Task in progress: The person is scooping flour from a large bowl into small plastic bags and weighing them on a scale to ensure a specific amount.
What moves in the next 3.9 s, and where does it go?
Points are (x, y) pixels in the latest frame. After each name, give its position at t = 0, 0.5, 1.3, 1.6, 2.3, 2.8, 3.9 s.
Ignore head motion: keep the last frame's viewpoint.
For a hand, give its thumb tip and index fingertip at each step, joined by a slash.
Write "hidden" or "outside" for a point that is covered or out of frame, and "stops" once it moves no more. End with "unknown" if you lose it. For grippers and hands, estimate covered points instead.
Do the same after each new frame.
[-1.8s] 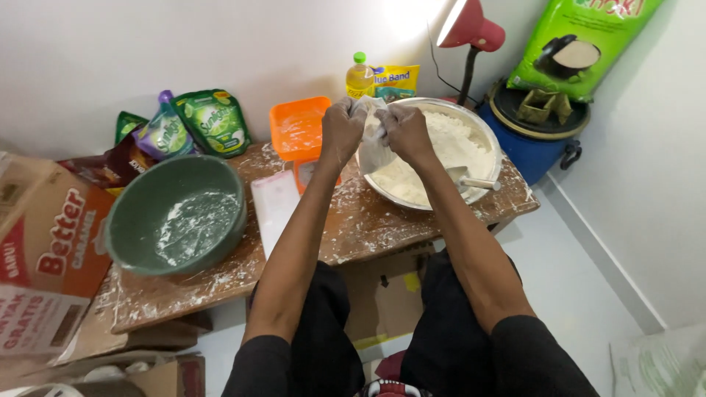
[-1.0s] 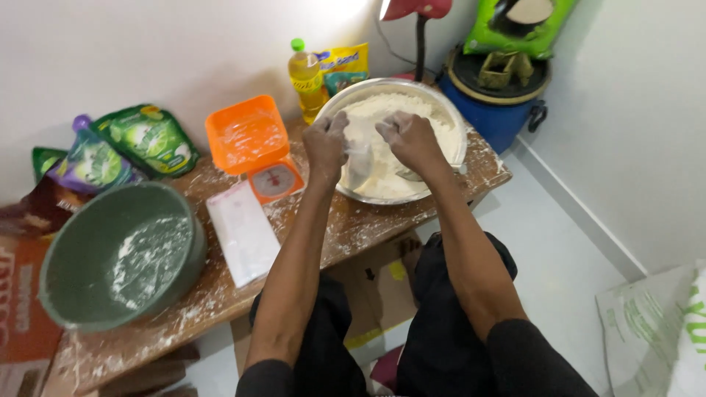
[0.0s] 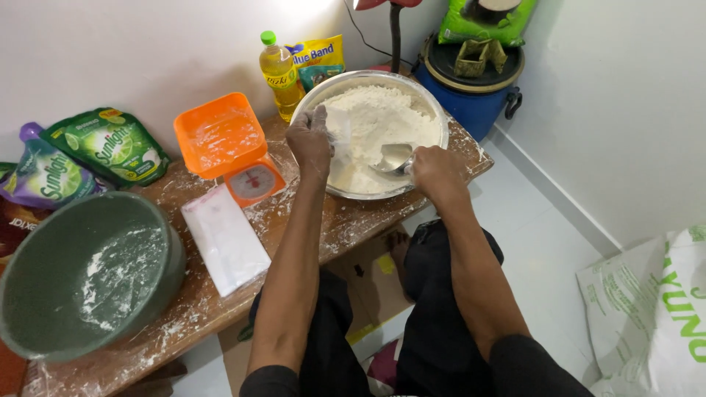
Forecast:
small clear plastic bag of flour: (339, 141) (344, 140) (354, 140) (357, 140) (356, 137) (351, 137) (344, 136)
metal scoop: (398, 160) (396, 154) (418, 136) (412, 136) (372, 129) (342, 124) (330, 118)
left hand: (318, 108)/(325, 121) (325, 107)/(330, 119) (343, 107)/(344, 121) (347, 107)/(347, 121) (352, 108)/(351, 119) (343, 107)/(344, 116) (334, 108)/(336, 117)
right hand: (425, 166)/(423, 175) (411, 170)/(415, 172) (439, 154)/(443, 149) (436, 154)/(437, 146) (409, 140)/(411, 138) (384, 119)/(387, 130) (384, 124)/(382, 115)

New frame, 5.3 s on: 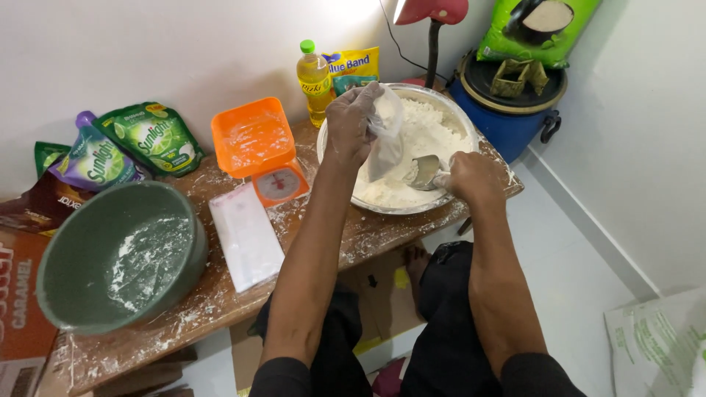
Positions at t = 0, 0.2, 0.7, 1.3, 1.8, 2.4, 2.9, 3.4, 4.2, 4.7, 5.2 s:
small clear plastic bag of flour: (385, 135) (383, 133) (379, 129) (382, 126) (377, 127) (331, 131) (295, 137) (225, 120) (227, 127) stops
left hand: (375, 83)/(376, 90) (375, 82)/(377, 89) (373, 81)/(373, 88) (382, 112)/(364, 103) (350, 101)/(354, 105) (313, 97)/(321, 105) (268, 92)/(280, 101) (181, 71)/(201, 79) (198, 98)/(208, 108) (201, 107)/(209, 118) (200, 110)/(206, 116)
right hand: (452, 177)/(456, 176) (437, 142)/(444, 140) (403, 141)/(390, 140) (396, 144)/(389, 139) (404, 138)/(398, 140) (346, 112)/(355, 135) (306, 105)/(312, 140) (234, 78)/(233, 94) (234, 103)/(241, 122) (235, 107)/(254, 125) (240, 114)/(253, 123)

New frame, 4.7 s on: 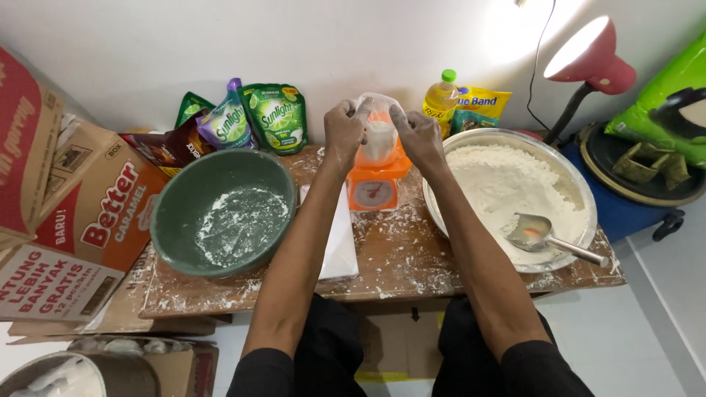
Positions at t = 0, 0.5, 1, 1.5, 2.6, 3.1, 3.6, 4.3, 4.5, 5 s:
small clear plastic bag of flour: (377, 130) (380, 129) (380, 131) (379, 134) (379, 134) (379, 134) (379, 134) (374, 136) (374, 133) (395, 129)
left hand: (368, 102)/(367, 114) (367, 104)/(365, 110) (367, 107)/(368, 117) (344, 106)/(347, 124) (315, 161)/(321, 165) (321, 153)/(328, 164) (359, 114)/(350, 118) (357, 113)/(366, 121) (356, 109)/(363, 114) (376, 97)/(387, 105)
right hand: (393, 110)/(399, 130) (396, 117)/(401, 128) (396, 118)/(396, 136) (413, 120)/(411, 139) (467, 157)/(456, 168) (439, 156)/(432, 169) (411, 130)/(408, 145) (390, 121)/(383, 136) (391, 123)/(384, 131) (417, 115)/(407, 115)

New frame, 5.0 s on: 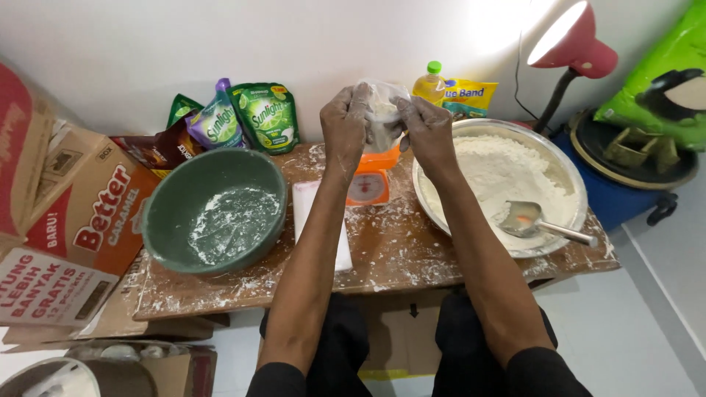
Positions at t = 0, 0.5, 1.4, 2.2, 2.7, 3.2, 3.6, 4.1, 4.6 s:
small clear plastic bag of flour: (382, 117) (435, 144) (475, 184) (482, 173) (503, 183) (510, 186) (509, 186) (509, 187) (501, 189)
metal scoop: (534, 223) (534, 223) (534, 223) (530, 213) (544, 211) (547, 205) (550, 201) (564, 201) (540, 197)
left hand: (361, 86)/(373, 94) (423, 112)/(425, 125) (487, 140)/(482, 154) (485, 147)/(480, 159) (507, 159)/(502, 170) (513, 164)/(509, 173) (513, 163)/(509, 172) (515, 163)/(510, 170) (515, 164)/(508, 166)
right hand: (401, 103)/(392, 103) (453, 122)/(445, 135) (501, 155)/(494, 158) (563, 209)/(556, 220) (591, 217)/(584, 228) (584, 220)/(577, 227) (586, 221)/(580, 226) (598, 228)/(599, 220) (576, 222)/(574, 211)

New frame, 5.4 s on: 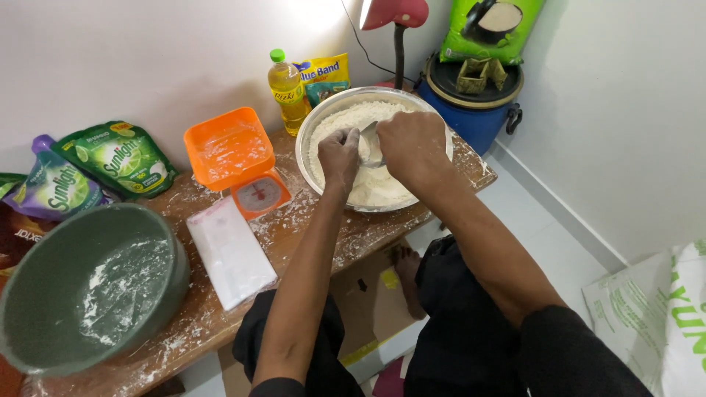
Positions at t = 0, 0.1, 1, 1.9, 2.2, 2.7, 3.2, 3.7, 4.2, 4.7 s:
small clear plastic bag of flour: (363, 157) (363, 158) (360, 153) (344, 155) (352, 151) (351, 142) (352, 138) (349, 147) (338, 146) (293, 140)
metal scoop: (372, 146) (371, 146) (417, 152) (416, 171) stops
left hand: (358, 133)/(358, 135) (360, 132)/(357, 132) (353, 131)/(350, 128) (343, 117)/(339, 115) (344, 130)/(320, 120) (333, 113)/(335, 121) (333, 107)/(335, 112) (339, 111)/(341, 117) (312, 109)/(314, 115) (253, 103)/(260, 109)
right hand: (400, 134)/(399, 145) (399, 136)/(397, 147) (449, 151)/(443, 159) (353, 130)/(358, 149) (361, 120)/(356, 133) (377, 107)/(371, 130) (370, 125)/(366, 155) (363, 126)/(366, 147) (353, 126)/(347, 136) (301, 116)/(299, 134)

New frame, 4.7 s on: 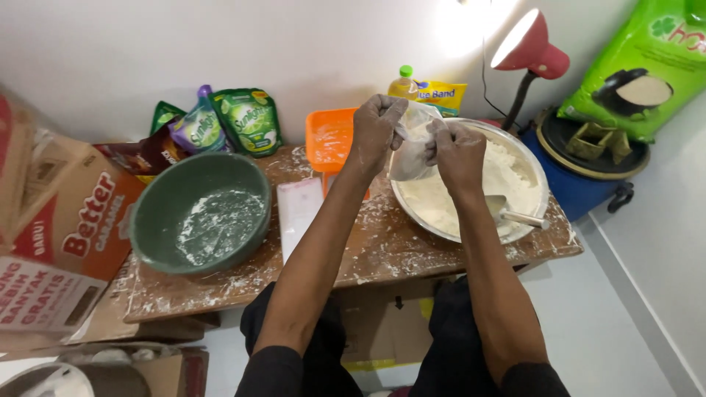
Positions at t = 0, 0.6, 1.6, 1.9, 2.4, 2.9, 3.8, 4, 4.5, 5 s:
small clear plastic bag of flour: (414, 141) (348, 116) (342, 126) stops
left hand: (402, 100)/(403, 106) (328, 69)/(330, 75) (329, 93)/(326, 105) (329, 95)/(328, 103) (315, 87)/(318, 109) (303, 100)/(305, 114) (295, 151)/(300, 158) (296, 156)/(303, 161) (318, 130)/(318, 133) (336, 99)/(319, 99)
right hand: (438, 122)/(429, 137) (368, 92)/(360, 102) (354, 109)/(362, 129) (356, 115)/(359, 126) (362, 101)/(363, 119) (374, 109)/(374, 120) (402, 157)/(399, 165) (400, 156)/(396, 163) (378, 137)/(376, 136) (355, 108)/(364, 108)

